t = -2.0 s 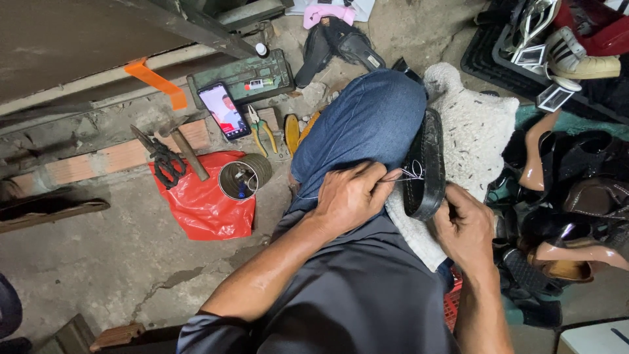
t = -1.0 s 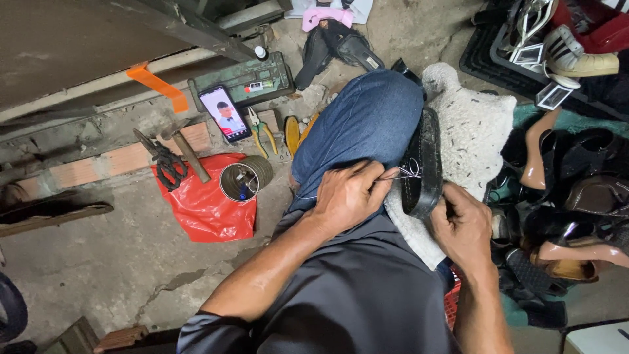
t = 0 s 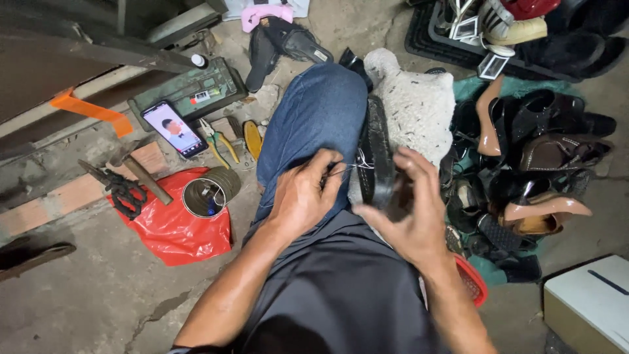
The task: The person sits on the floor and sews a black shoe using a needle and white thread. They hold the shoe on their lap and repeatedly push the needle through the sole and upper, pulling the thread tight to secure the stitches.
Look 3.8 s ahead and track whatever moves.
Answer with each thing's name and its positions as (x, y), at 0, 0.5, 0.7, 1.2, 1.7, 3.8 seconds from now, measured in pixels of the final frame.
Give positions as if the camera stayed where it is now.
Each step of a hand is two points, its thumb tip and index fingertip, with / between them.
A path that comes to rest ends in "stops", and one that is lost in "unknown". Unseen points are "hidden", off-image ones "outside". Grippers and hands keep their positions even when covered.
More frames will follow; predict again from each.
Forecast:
black sandal with white stitching: (375, 152) (395, 144) (396, 146) (398, 144) (398, 146) (387, 150)
hooked sewing awl needle: (336, 172) (362, 173) (378, 172) (404, 202) hidden hidden
white thread: (360, 161) (376, 169) (388, 166) (377, 163) (312, 187) hidden
left hand: (339, 167)/(340, 162) (357, 176)/(361, 166) (372, 175)/(375, 167) (406, 204)/(402, 201) (405, 178)/(406, 163) unknown
right hand: (353, 209)/(398, 159) (423, 191)/(420, 195) (428, 188)/(421, 193) (423, 189)/(422, 190) (425, 192)/(421, 187) (408, 178)/(410, 168)

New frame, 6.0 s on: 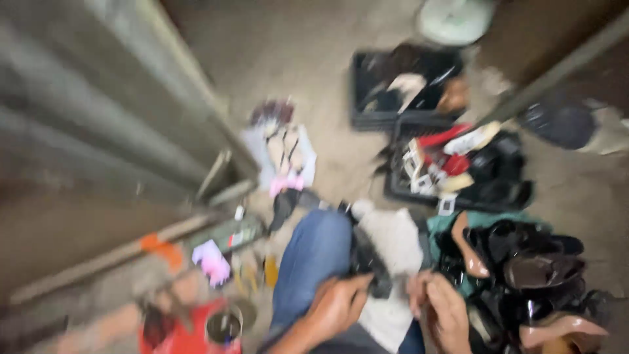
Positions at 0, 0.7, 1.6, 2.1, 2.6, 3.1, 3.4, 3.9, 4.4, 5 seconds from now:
black sandal with white stitching: (370, 262) (375, 263) (384, 264) (387, 266) (389, 268) (390, 269) (382, 268) (379, 263) (380, 265) (374, 273)
hooked sewing awl needle: hidden (394, 297) (400, 303) (395, 303) (378, 297) (361, 292) (373, 291) (402, 280) (403, 281) hidden
white thread: hidden (315, 301) (321, 304) (323, 305) (363, 275) (355, 280) (347, 275) (350, 271) (350, 271) (332, 275)
left hand: (362, 294)/(373, 279) (375, 298)/(386, 281) (386, 301)/(397, 282) (384, 302)/(394, 284) (330, 299)/(349, 268) (319, 322)/(344, 288) (354, 312)/(368, 292) (386, 297)/(398, 292) (384, 297)/(398, 293) (357, 300)/(374, 289)
right hand: (426, 287)/(420, 296) (396, 305)/(405, 305) (410, 309)/(412, 302) (417, 305)/(413, 302) (428, 302)/(430, 324) (426, 303)/(426, 322) (416, 303)/(417, 317) (413, 299)/(410, 311) (414, 299)/(410, 311) (383, 306)/(394, 307)

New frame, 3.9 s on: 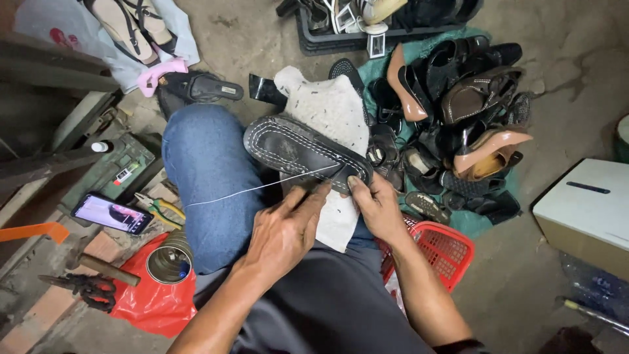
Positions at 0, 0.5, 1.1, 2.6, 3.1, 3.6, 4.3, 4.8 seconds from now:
black sandal with white stitching: (307, 152) (308, 154) (303, 167) (284, 173) (273, 180) (274, 181) (284, 174) (296, 166)
hooked sewing awl needle: (333, 176) (335, 176) hidden hidden (270, 203) (242, 220) (285, 219) (302, 196)
white thread: (265, 186) (265, 186) (246, 198) (211, 204) (212, 209) (247, 208) (266, 205) (288, 191)
left hand: (317, 203)/(331, 192) (315, 205)/(331, 193) (285, 217)/(302, 196) (273, 217)/(284, 202) (276, 215)/(256, 215) (247, 220)/(231, 243) (290, 225)/(293, 225) (290, 192)/(288, 198)
right hand: (353, 180)/(352, 192) (353, 181)/(352, 194) (321, 201)/(333, 197) (321, 193)/(314, 182) (314, 205)/(305, 176) (334, 221)/(319, 227) (302, 218)/(326, 163) (324, 204)/(349, 151)

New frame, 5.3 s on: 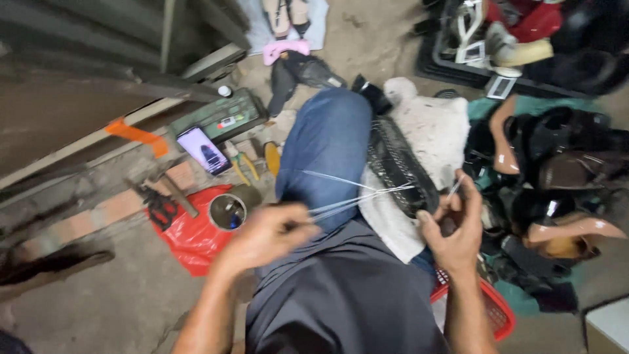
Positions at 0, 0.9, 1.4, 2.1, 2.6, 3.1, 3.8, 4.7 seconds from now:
black sandal with white stitching: (401, 167) (397, 166) (398, 164) (394, 164) (397, 165) (397, 165) (416, 171) (405, 168)
hooked sewing awl needle: hidden hidden (402, 235) (407, 236) (404, 234) (407, 234) hidden (436, 197)
white thread: (354, 197) (376, 187) (319, 208) (309, 206) (307, 206) (307, 207) (356, 196) (300, 208)
left hand: (312, 232)/(307, 230) (343, 194)/(343, 174) (387, 219)/(387, 225) (385, 222)/(400, 205) (389, 221)/(401, 210) (388, 218)/(405, 202) (367, 218)/(385, 197) (404, 209)/(428, 206)
right hand: (419, 213)/(459, 175) (412, 211)/(443, 172) (455, 197)/(456, 215) (442, 204)/(440, 216) (414, 223)/(430, 190) (405, 217)/(421, 219) (460, 211)/(448, 225) (439, 204)/(430, 217)

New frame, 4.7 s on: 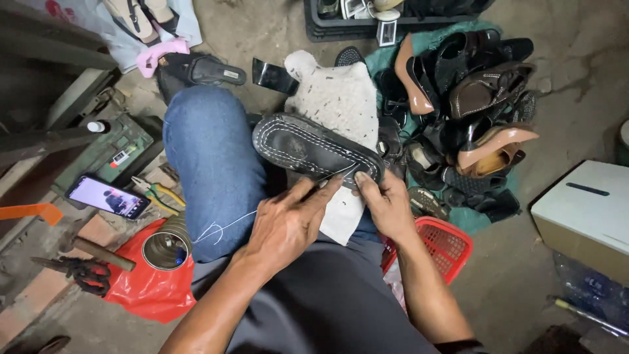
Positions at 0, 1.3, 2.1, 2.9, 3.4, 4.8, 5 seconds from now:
black sandal with white stitching: (317, 150) (311, 152) (300, 157) (300, 159) (296, 160) (282, 165) (285, 164)
hooked sewing awl needle: (346, 175) hidden hidden hidden hidden (286, 197) (287, 194)
white thread: (241, 218) (241, 218) (233, 224) (230, 223) (230, 224) (300, 184) (304, 182)
left hand: (319, 198)/(341, 186) (300, 206)/(319, 181) (288, 203)/(312, 172) (285, 202)/(311, 172) (282, 206)/(307, 176) (280, 200)/(281, 176) (284, 196)/(288, 178)
right hand: (360, 175)/(357, 190) (332, 180)/(341, 183) (374, 157)/(382, 149) (336, 180)/(331, 163) (343, 190)/(335, 159) (364, 222)/(351, 220) (329, 219)/(330, 198)

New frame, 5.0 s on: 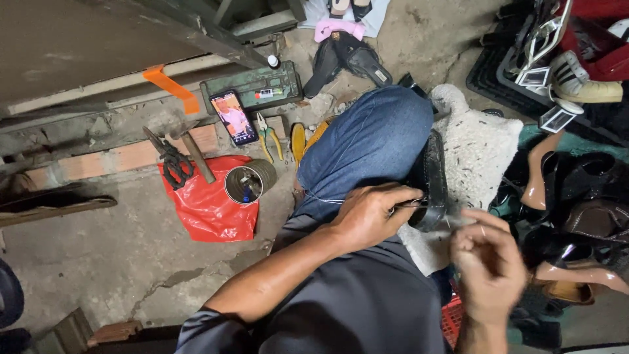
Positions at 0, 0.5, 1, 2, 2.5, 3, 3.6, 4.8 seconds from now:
black sandal with white stitching: (430, 180) (438, 180) (442, 181) stops
hooked sewing awl needle: (415, 206) (421, 209) hidden hidden hidden (471, 201) (470, 223) (461, 215)
white thread: (418, 203) (430, 205) (340, 198) (353, 200) (351, 200) (348, 202) (349, 203) (358, 204)
left hand: (413, 205)/(422, 193) (429, 215)/(426, 221) (435, 221)/(438, 225) (466, 228)/(471, 228) (468, 237)/(450, 236) (464, 207)/(452, 202) (444, 210)/(459, 203) (445, 208)/(447, 209)
right hand: (457, 251)/(467, 234) (430, 229)/(469, 199) (446, 231)/(474, 206) (472, 228)/(470, 221) (475, 228)/(468, 220) (475, 229)/(469, 226) (470, 231)/(469, 225) (469, 229)/(463, 221)

